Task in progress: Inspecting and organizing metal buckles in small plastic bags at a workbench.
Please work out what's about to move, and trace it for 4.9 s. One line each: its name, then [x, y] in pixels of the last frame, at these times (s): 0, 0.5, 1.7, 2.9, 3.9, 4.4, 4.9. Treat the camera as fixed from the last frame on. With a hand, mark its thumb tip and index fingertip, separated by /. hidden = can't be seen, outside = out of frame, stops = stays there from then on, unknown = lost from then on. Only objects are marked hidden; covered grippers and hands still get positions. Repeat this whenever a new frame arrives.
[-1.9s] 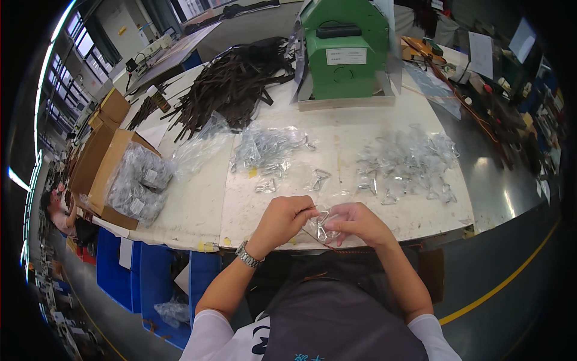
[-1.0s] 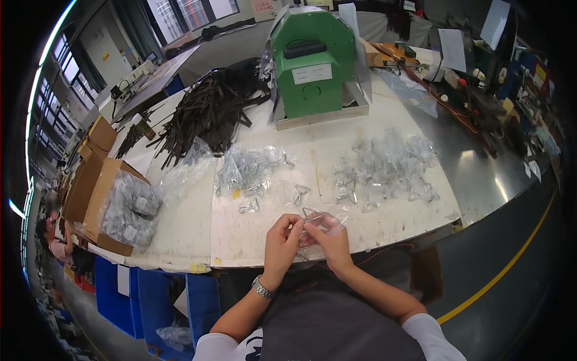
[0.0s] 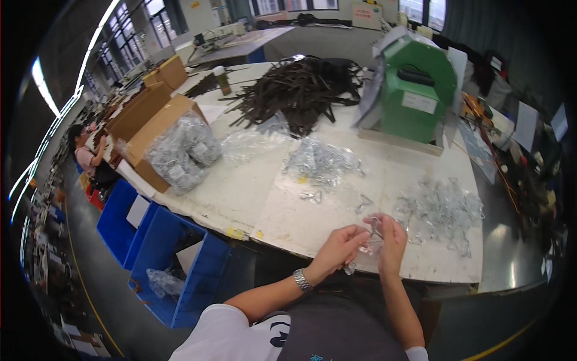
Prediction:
metal buckle in small clear bag: [372, 235] [374, 230] [362, 229] [358, 247] hidden hidden hidden
metal buckle in small clear bag: [312, 196] [312, 196] [312, 196] [312, 196] [325, 204] [357, 236] [362, 232]
thin pointed tool with orange cord: [347, 256] [346, 257] [342, 249] hidden [304, 226] hidden hidden
left hand: [366, 232]/[369, 237] [365, 238]/[366, 240] [357, 233]/[359, 238] [350, 251]/[364, 235] [321, 210]/[325, 199] [349, 231]/[349, 222] [350, 226]/[352, 229]
right hand: [388, 218]/[376, 216] [398, 216]/[381, 209] [371, 230]/[357, 227] [364, 247]/[356, 248] [363, 235]/[364, 224] [367, 231]/[356, 232] [374, 226]/[362, 231]

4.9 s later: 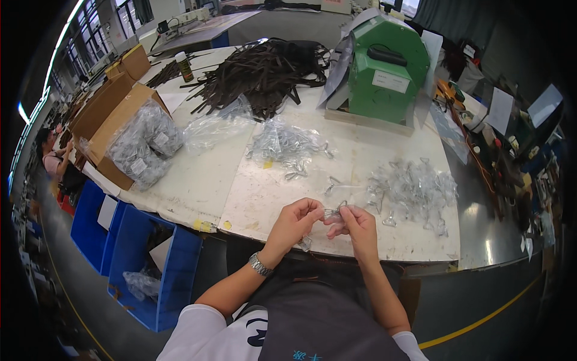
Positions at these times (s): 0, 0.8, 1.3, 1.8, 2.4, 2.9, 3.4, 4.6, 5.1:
metal buckle in small clear bag: [333, 215] [327, 222] [332, 222] [352, 205] [345, 215] [343, 224] [354, 220] [333, 240] hidden
thin pointed tool with orange cord: hidden [301, 235] [305, 236] [311, 229] [317, 222] [320, 227] [294, 206] hidden [276, 201]
left hand: [319, 209]/[322, 212] [316, 210]/[315, 213] [328, 216]/[327, 212] [325, 215]/[326, 220] [332, 224]/[335, 229] [334, 229]/[338, 235] [314, 211]/[320, 210] [320, 241]/[337, 230] [295, 179]/[295, 168]
right hand: [344, 208]/[332, 214] [339, 222]/[329, 219] [327, 227]/[320, 225] [353, 200]/[343, 197] [360, 210]/[343, 198] [352, 217]/[341, 207] [357, 219]/[344, 219] [332, 239]/[325, 246] [396, 192]/[403, 178]

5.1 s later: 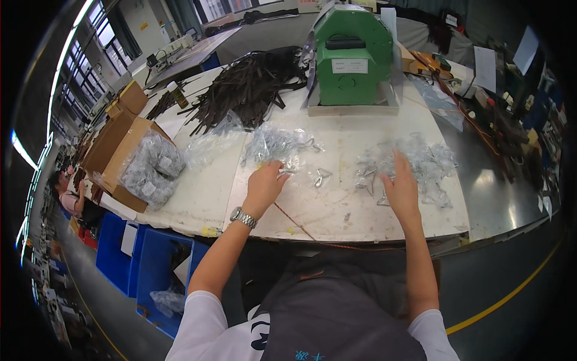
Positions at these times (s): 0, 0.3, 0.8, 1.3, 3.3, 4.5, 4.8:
metal buckle in small clear bag: [285, 171] [293, 178] [323, 210] [324, 202] stops
thin pointed tool with orange cord: [273, 200] [278, 208] hidden hidden [301, 207] [306, 214] [299, 212]
left hand: [287, 177]/[285, 167] [287, 185]/[286, 176] [313, 213]/[313, 203] [320, 198]/[326, 196] [321, 204]/[327, 209] [321, 212]/[322, 221] [319, 214]/[320, 223]
right hand: [383, 171]/[387, 156] [340, 214]/[339, 201] [328, 204]/[324, 203] [338, 199]/[335, 203] [341, 202]/[339, 205] [340, 204]/[328, 205] [341, 204]/[329, 201]

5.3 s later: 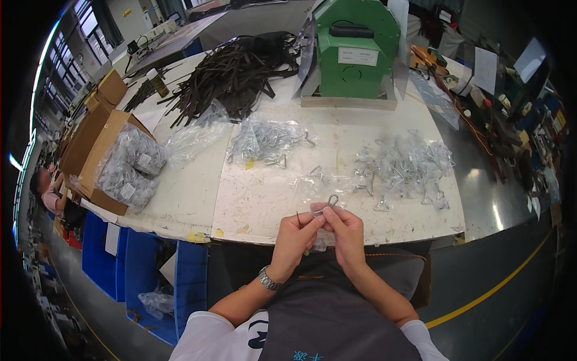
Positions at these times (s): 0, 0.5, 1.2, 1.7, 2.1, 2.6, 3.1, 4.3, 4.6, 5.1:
metal buckle in small clear bag: [325, 206] [322, 225] [330, 238] [328, 234] [326, 228] [331, 227] hidden hidden hidden hidden
metal buckle in small clear bag: [316, 175] [316, 175] [316, 175] [316, 175] [316, 175] [316, 175] [315, 177] [341, 220] [340, 213] [340, 225]
thin pointed tool with orange cord: [298, 219] [298, 207] [298, 214] hidden hidden hidden [290, 211] [309, 216] [314, 217] [318, 223]
left hand: [321, 218]/[326, 228] [323, 220]/[328, 216] [299, 202]/[309, 189] [320, 232]/[331, 220] [319, 230]/[335, 212] [319, 224]/[328, 214] [302, 186]/[300, 178] [327, 221]/[328, 222] [331, 218]/[336, 223] [332, 221]/[337, 229]
right hand: [329, 210]/[318, 206] [326, 230]/[314, 232] [333, 239]/[328, 246] [332, 233]/[324, 234] [333, 225]/[323, 226] [333, 225]/[326, 230] [356, 202]/[345, 193] [352, 209]/[340, 214] [352, 203]/[340, 205] [360, 204]/[348, 198]

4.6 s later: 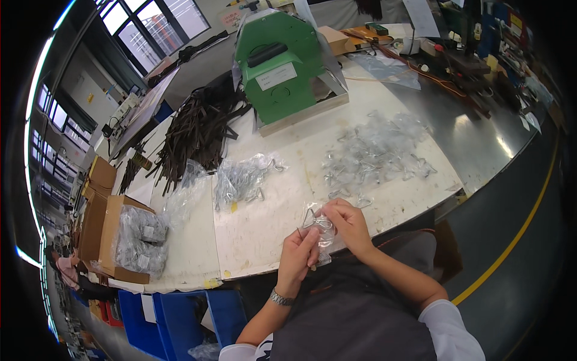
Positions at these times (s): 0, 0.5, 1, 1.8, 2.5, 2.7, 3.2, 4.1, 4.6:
metal buckle in small clear bag: [317, 224] [319, 235] [315, 236] [317, 229] [307, 257] [307, 250] [312, 252] [312, 251] hidden
thin pointed tool with orange cord: [299, 235] [305, 239] [307, 241] [275, 242] [287, 248] [266, 234] hidden hidden [248, 231]
left hand: [314, 230]/[323, 232] [316, 232]/[325, 238] [318, 239]/[321, 246] [298, 238]/[306, 240] [311, 251]/[318, 244] [288, 240]/[294, 228] [313, 260]/[324, 240] [311, 252]/[322, 238] [249, 210]/[245, 199]
right hand: [328, 209]/[319, 215] [335, 208]/[323, 206] [334, 214]/[318, 213] [325, 225]/[318, 211] [324, 249]/[310, 267] [325, 249]/[316, 263] [323, 253]/[326, 257] [323, 246]/[319, 260] [357, 180]/[338, 180]

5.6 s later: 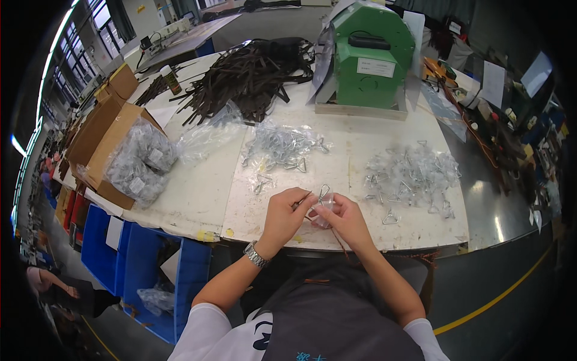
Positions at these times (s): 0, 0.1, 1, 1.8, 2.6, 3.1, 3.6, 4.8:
metal buckle in small clear bag: [323, 204] [323, 204] [328, 218] [340, 214] [334, 221] [332, 224] [329, 245] [327, 233]
thin pointed tool with orange cord: [302, 200] [304, 202] [304, 203] [318, 223] [308, 223] [303, 226] [305, 225] hidden
left hand: [314, 199]/[313, 198] [314, 200]/[311, 198] [317, 208]/[318, 207] [334, 225]/[338, 229] [327, 227]/[331, 229] [322, 230]/[327, 218] [323, 239]/[327, 236] [324, 231]/[335, 217]
right hand: [318, 209]/[315, 202] [320, 210]/[316, 203] [324, 216]/[320, 217] [353, 199]/[335, 193] [339, 217]/[320, 217] [333, 226]/[319, 226] [338, 239]/[321, 249] [333, 235]/[329, 239]

